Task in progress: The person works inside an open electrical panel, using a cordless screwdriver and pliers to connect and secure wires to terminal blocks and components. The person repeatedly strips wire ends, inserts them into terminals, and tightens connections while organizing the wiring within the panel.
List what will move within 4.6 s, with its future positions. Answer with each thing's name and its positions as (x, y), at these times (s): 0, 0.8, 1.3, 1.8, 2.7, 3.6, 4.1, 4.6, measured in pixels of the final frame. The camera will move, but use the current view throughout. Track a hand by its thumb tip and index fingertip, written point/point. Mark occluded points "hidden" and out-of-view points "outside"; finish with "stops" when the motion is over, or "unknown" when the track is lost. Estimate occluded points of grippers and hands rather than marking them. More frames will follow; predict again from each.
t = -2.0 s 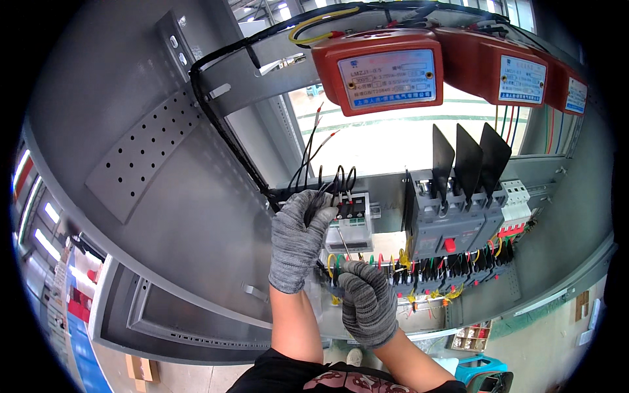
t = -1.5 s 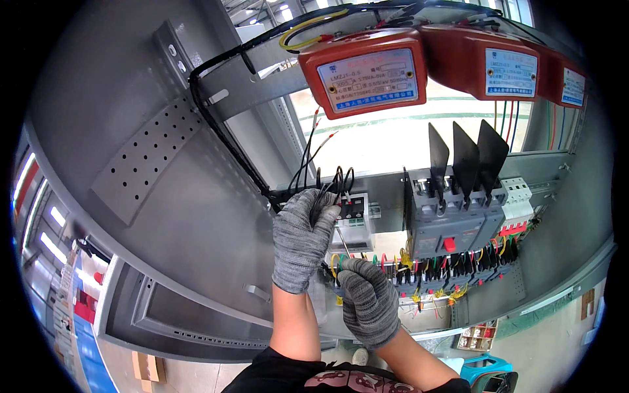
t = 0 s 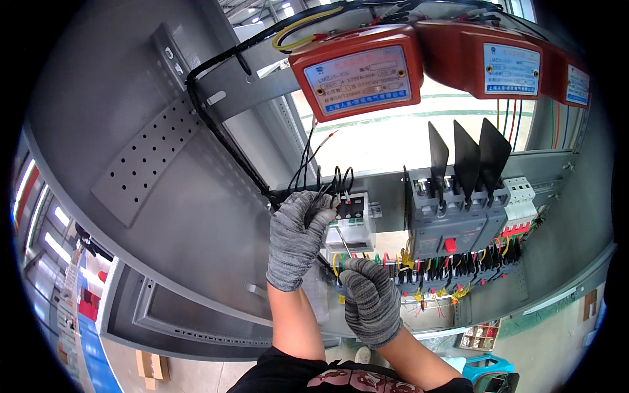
green-handled screwdriver: (351, 257) (373, 247) (376, 242) (389, 285) (395, 304) outside outside outside
left hand: (329, 211)/(327, 201) (330, 208)/(329, 193) (343, 208)/(344, 191) (341, 200)/(338, 190) (335, 213)/(332, 201) (262, 172)/(268, 165) unknown
right hand: (347, 288)/(343, 274) (356, 240)/(349, 231) (355, 231)/(351, 233) (374, 279)/(371, 273) (379, 301)/(378, 295) outside outside (435, 389)/(433, 387)

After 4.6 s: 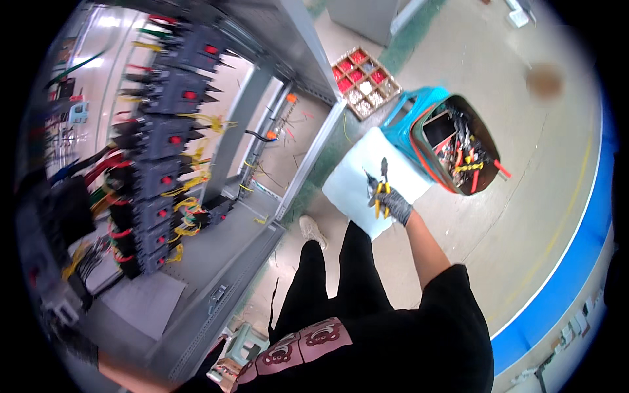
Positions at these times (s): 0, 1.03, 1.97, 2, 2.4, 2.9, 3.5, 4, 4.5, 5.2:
green-handled screwdriver: (391, 216) (141, 360) (115, 361) (115, 362) hidden hidden hidden hidden hidden hidden
yellow-handled cutting pliers: (382, 186) (96, 328) (78, 330) (77, 330) (70, 312) (53, 278) (42, 262) (42, 257) stops
bunch of black wires with red ferrules: hidden hidden (54, 313) (54, 313) (49, 301) (52, 304) stops
right hand: (376, 195)/(373, 192) (111, 355)/(125, 334) (96, 361)/(103, 334) (95, 360)/(103, 335) (86, 350)/(84, 312) (63, 312)/(66, 298) (55, 300)/(54, 283) (54, 295)/(52, 278) (51, 297)/(49, 280) (53, 292)/(53, 281)

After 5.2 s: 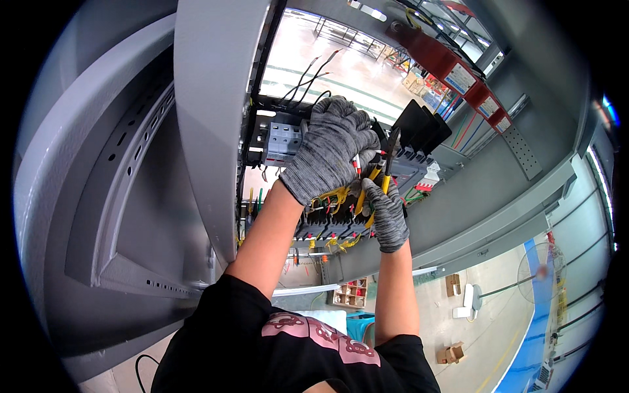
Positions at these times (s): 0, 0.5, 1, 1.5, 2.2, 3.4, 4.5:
yellow-handled cutting pliers: (381, 173) (381, 172) (375, 174) (377, 175) (393, 175) (400, 164) (387, 159)
bunch of black wires with red ferrules: (359, 157) (360, 157) (357, 156) (357, 155) (347, 149) (355, 143) (368, 142)
left hand: (371, 153)/(369, 142) (371, 153)/(371, 142) (372, 153)/(369, 144) (373, 154)/(371, 143) (367, 154)/(369, 146) (343, 147)/(357, 135) (387, 139)/(387, 131)
right hand: (365, 178)/(361, 174) (369, 172)/(363, 177) (365, 173)/(356, 181) (363, 174)/(357, 177) (380, 171)/(369, 167) (382, 156)/(377, 157) (376, 159)/(373, 157)

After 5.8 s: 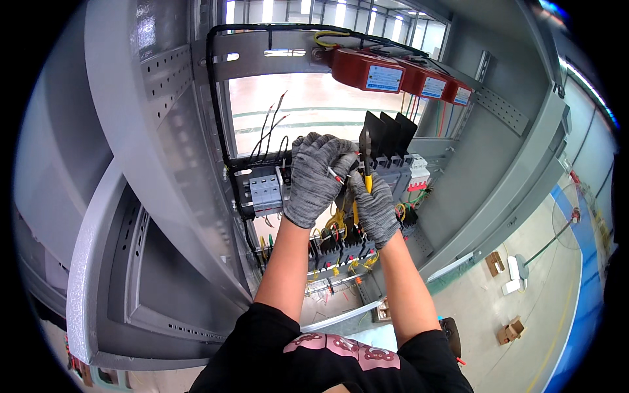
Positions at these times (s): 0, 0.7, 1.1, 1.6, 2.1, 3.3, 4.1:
yellow-handled cutting pliers: (364, 175) (373, 184) (363, 182) (364, 182) (366, 181) (404, 225) (368, 322)
bunch of black wires with red ferrules: (335, 168) (338, 168) (342, 174) (345, 173) (347, 175) (343, 170) (325, 167)
left hand: (352, 157)/(349, 148) (338, 157)/(342, 147) (346, 159)/(345, 150) (349, 160)/(344, 152) (350, 160)/(345, 153) (345, 171)/(346, 161) (326, 162)/(323, 151)
right hand: (349, 174)/(350, 178) (361, 186)/(355, 188) (352, 185)/(349, 182) (353, 185)/(353, 172) (352, 182)/(356, 171) (399, 220)/(384, 218) (362, 322)/(359, 325)

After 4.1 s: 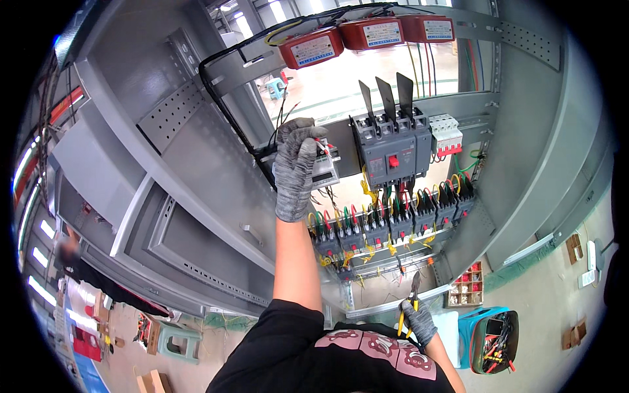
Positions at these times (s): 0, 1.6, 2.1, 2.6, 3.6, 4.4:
green-handled screwdriver: hidden (435, 369) hidden hidden (434, 308) (395, 282)
yellow-handled cutting pliers: (411, 305) (434, 348) hidden hidden hidden hidden
bunch of black wires with red ferrules: (317, 142) hidden (304, 162) (318, 146) (308, 157) (295, 149)
left hand: (315, 139)/(314, 129) (221, 132)/(225, 118) (303, 149)/(314, 140) (306, 147)/(317, 146) (319, 161)/(320, 156) (300, 154)/(297, 146)
right hand: (402, 303)/(402, 307) (429, 356)/(438, 352) (439, 336)/(436, 336) (444, 307)/(440, 313) (432, 298)/(432, 302) (393, 282)/(393, 281)

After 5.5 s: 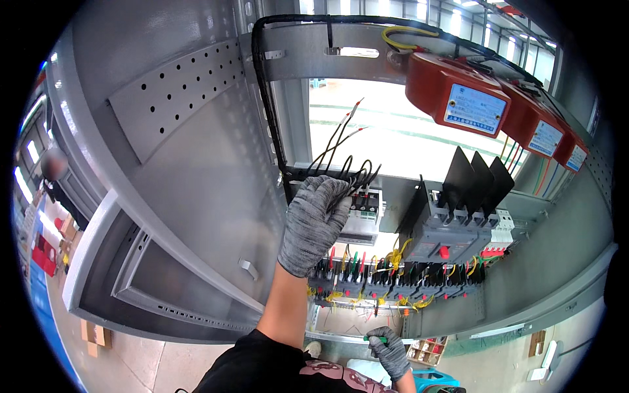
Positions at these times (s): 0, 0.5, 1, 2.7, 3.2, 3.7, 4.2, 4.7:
green-handled screwdriver: (374, 338) (369, 342) (377, 343) (395, 321) (375, 254) (364, 251) (356, 241) (356, 241)
bunch of black wires with red ferrules: (347, 188) (344, 181) (342, 185) (342, 182) (346, 171) (356, 168) stops
left hand: (343, 198)/(342, 190) (341, 196)/(341, 185) (341, 199)/(342, 187) (347, 199)/(344, 186) (348, 184)/(347, 171) (358, 181)/(354, 167) stops
right hand: (370, 339)/(370, 337) (368, 343)/(367, 341) (374, 344)/(372, 342) (398, 327)/(399, 319) (378, 267)/(382, 255) (365, 263)/(371, 255) (359, 264)/(358, 245) (356, 251)/(366, 241)

